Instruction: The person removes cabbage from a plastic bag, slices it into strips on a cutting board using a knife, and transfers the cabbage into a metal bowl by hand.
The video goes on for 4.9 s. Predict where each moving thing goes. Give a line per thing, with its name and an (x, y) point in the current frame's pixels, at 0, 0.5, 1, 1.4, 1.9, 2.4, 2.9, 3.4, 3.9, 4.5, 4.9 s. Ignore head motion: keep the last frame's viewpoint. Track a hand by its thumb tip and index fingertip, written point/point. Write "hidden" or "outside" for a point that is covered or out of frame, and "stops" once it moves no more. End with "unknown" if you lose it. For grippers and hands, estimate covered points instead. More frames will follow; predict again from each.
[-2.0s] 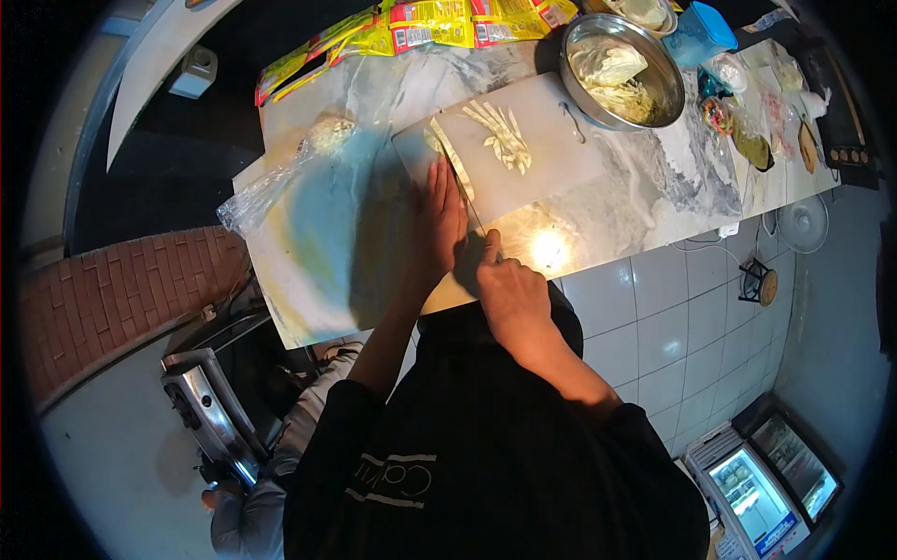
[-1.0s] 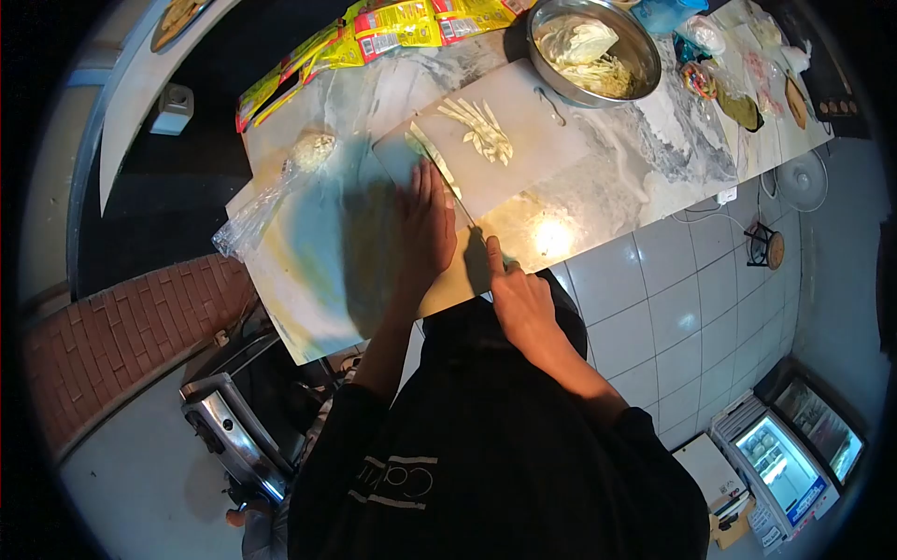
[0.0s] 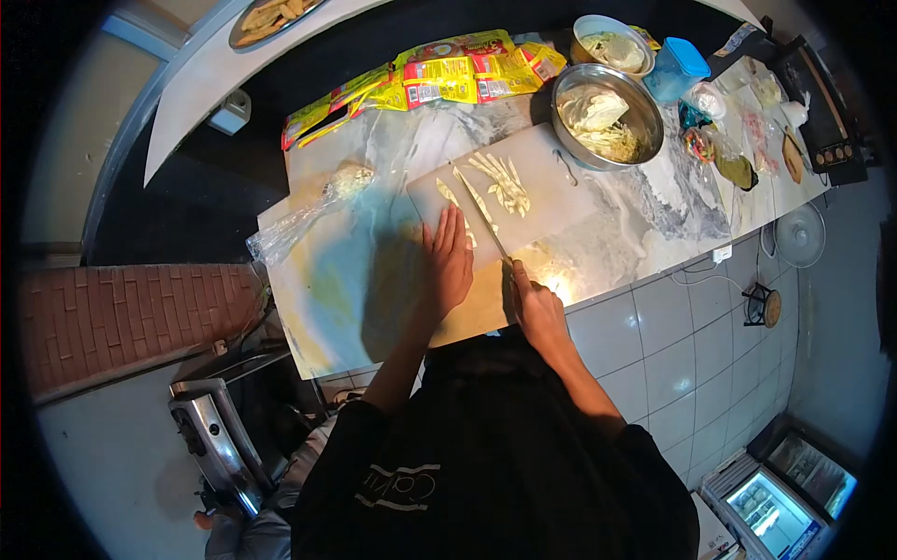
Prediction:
kitchen knife: (493, 234) (497, 233) (478, 241) (477, 245) (478, 247) (470, 238) (491, 227) (474, 240) (472, 241) (466, 226) (474, 225)
narrow cabbage leaf piece: (455, 207) (453, 209) (454, 213) (456, 214) (456, 214) (456, 213) (463, 228) stops
right hand: (519, 294)/(520, 259) (520, 290)/(523, 266) (507, 305)/(508, 276) (505, 309)/(506, 277) (509, 310)/(510, 272) (498, 287)/(498, 254) (519, 283)/(521, 254) (500, 296)/(509, 289) (503, 307)/(506, 292) (493, 273)/(499, 266) (491, 274)/(505, 271)

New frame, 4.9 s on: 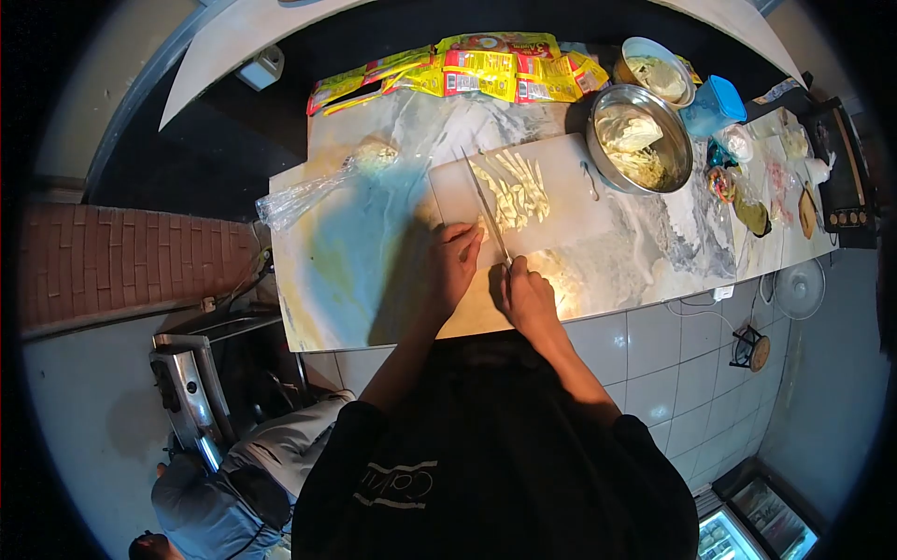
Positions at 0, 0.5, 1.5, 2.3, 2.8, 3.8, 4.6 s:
right hand: (502, 276)/(516, 275) (497, 297)/(508, 286) (502, 268)/(516, 266) (498, 284)/(504, 277) (511, 278)/(519, 270) (490, 272)/(505, 273) (500, 278)/(506, 272)

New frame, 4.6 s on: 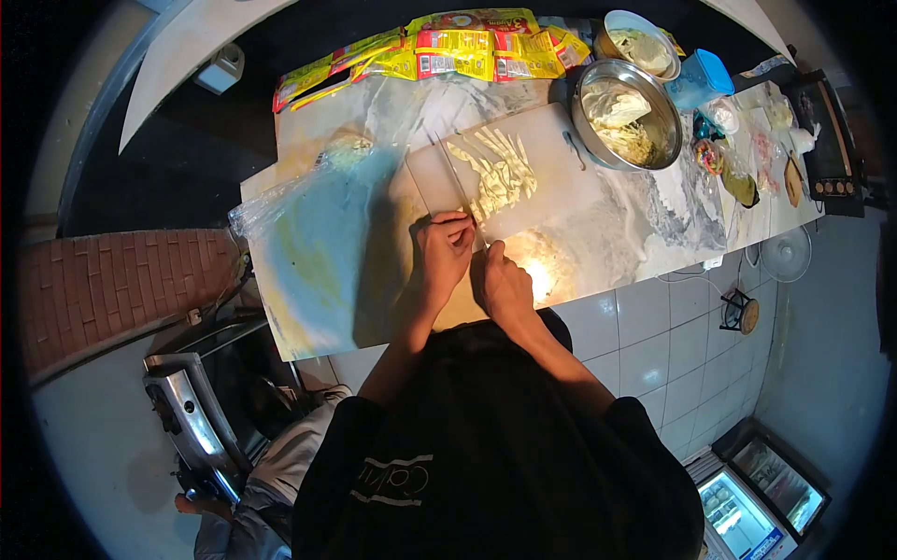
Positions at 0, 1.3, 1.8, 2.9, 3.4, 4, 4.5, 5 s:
kitchen knife: (468, 206) (470, 205) (473, 206) (551, 177) (520, 193) (525, 187) (547, 157) (556, 180)
bunch of cabbage strips: (502, 172) (502, 172) (502, 172) (500, 175) (497, 158) (480, 169) (475, 159) (456, 150)
left hand: (471, 228)/(471, 219) (471, 227)/(473, 219) (468, 226)/(472, 217) (502, 218)/(472, 182) (523, 164)/(481, 134) (494, 187)/(472, 150) (477, 188)/(465, 159) (457, 149)/(462, 143)
right hand: (491, 267)/(498, 260) (491, 264)/(497, 258) (499, 260)/(506, 256) (565, 220)/(572, 221) (530, 233)/(538, 234) (542, 235)/(549, 232) (562, 197)/(570, 199) (575, 218)/(581, 220)

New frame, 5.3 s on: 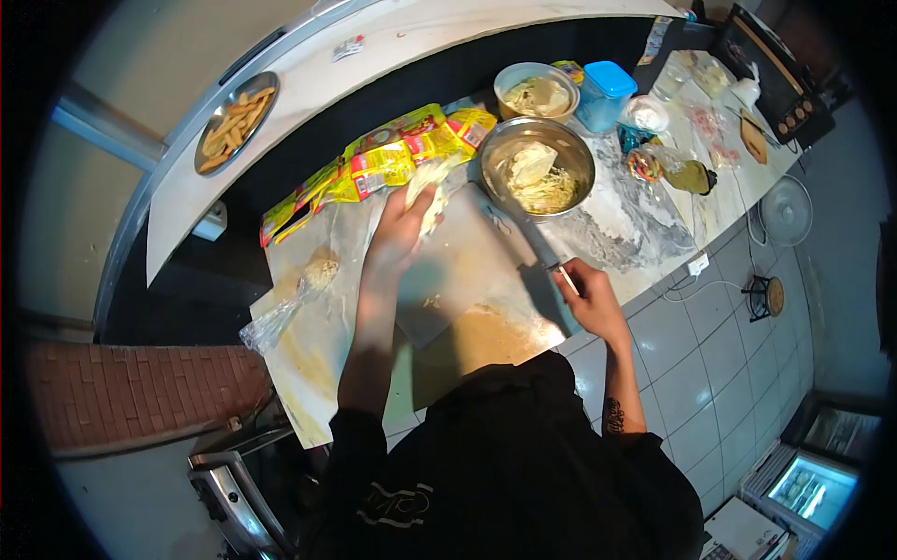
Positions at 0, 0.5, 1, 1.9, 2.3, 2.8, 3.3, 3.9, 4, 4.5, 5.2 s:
kitchen knife: (540, 245) (611, 231) (584, 213) (575, 222) (500, 260) (509, 248) (519, 246) (618, 220) (619, 220) (579, 214) (577, 221)
metal bowl: (535, 168) (535, 168) (535, 168) (535, 168) (535, 168) (535, 168) (535, 168) (535, 168) (535, 168) (535, 167) (530, 202)
bunch of cabbage strips: (429, 189) (537, 161) (541, 197) (527, 192) stops
left hand: (431, 185)/(441, 180) (530, 194)/(537, 163) (551, 216)/(553, 196) (442, 256)/(435, 240) (439, 301)/(435, 293) (432, 255)/(428, 254) (445, 248)/(445, 245) (540, 173)/(543, 161) (542, 180)/(542, 172) (539, 217)/(538, 211) (514, 239)/(506, 238)
right hand: (554, 276)/(564, 283) (619, 269)/(623, 286) (588, 250)/(588, 265) (585, 265)/(587, 276) (525, 294)/(533, 299) (532, 286)/(542, 294) (537, 284)/(547, 294) (618, 260)/(614, 274) (620, 261)/(616, 274) (586, 255)/(586, 266) (592, 257)/(595, 260)

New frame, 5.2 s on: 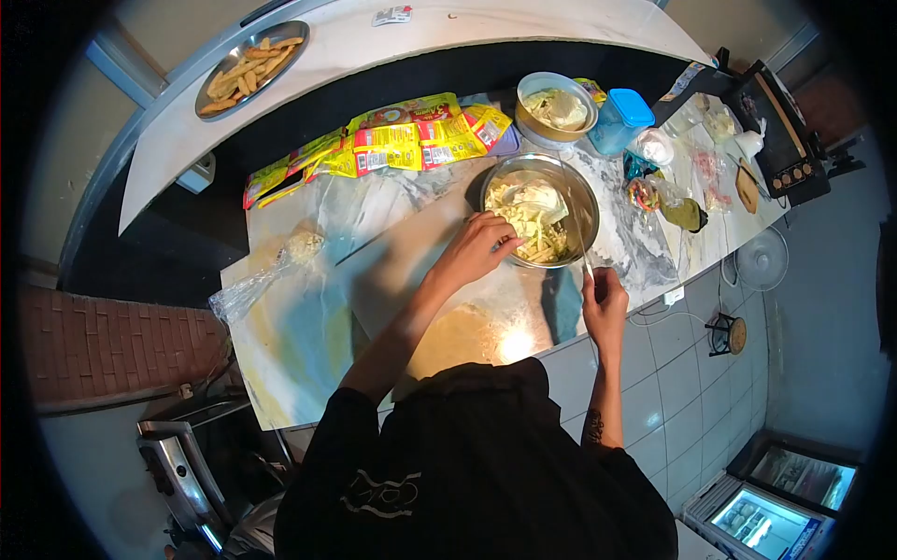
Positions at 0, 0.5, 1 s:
left hand: (519, 244)/(510, 243) (539, 205)/(537, 189) (521, 202)/(523, 182)
right hand: (589, 275)/(591, 278) (585, 279)/(594, 285) (581, 279)/(575, 291)

